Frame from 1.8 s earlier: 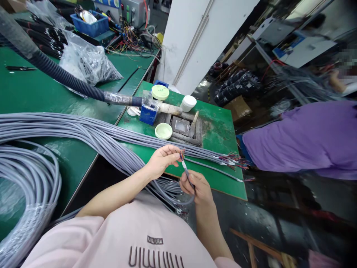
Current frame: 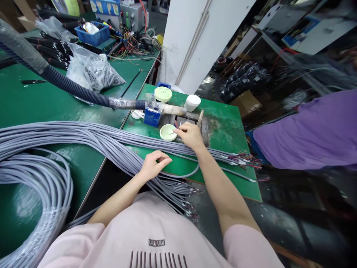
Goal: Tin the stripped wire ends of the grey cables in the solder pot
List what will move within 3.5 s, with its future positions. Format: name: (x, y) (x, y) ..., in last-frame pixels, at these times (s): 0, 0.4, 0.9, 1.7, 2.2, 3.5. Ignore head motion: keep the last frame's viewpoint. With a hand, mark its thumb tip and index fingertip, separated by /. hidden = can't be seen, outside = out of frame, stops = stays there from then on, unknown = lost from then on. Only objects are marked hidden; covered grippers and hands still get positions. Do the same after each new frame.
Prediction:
grey cable with stripped wire ends: (194, 172) (190, 173) (191, 178) (193, 169) (193, 168) (200, 164)
left hand: (172, 160)/(170, 162) (168, 144)/(169, 145) (171, 144)/(171, 146) (165, 153)/(167, 153) stops
right hand: (174, 129)/(179, 135) (168, 135)/(172, 142) (174, 141)/(173, 146) (168, 129)/(171, 133) (170, 128)/(172, 131) (181, 123)/(184, 128)

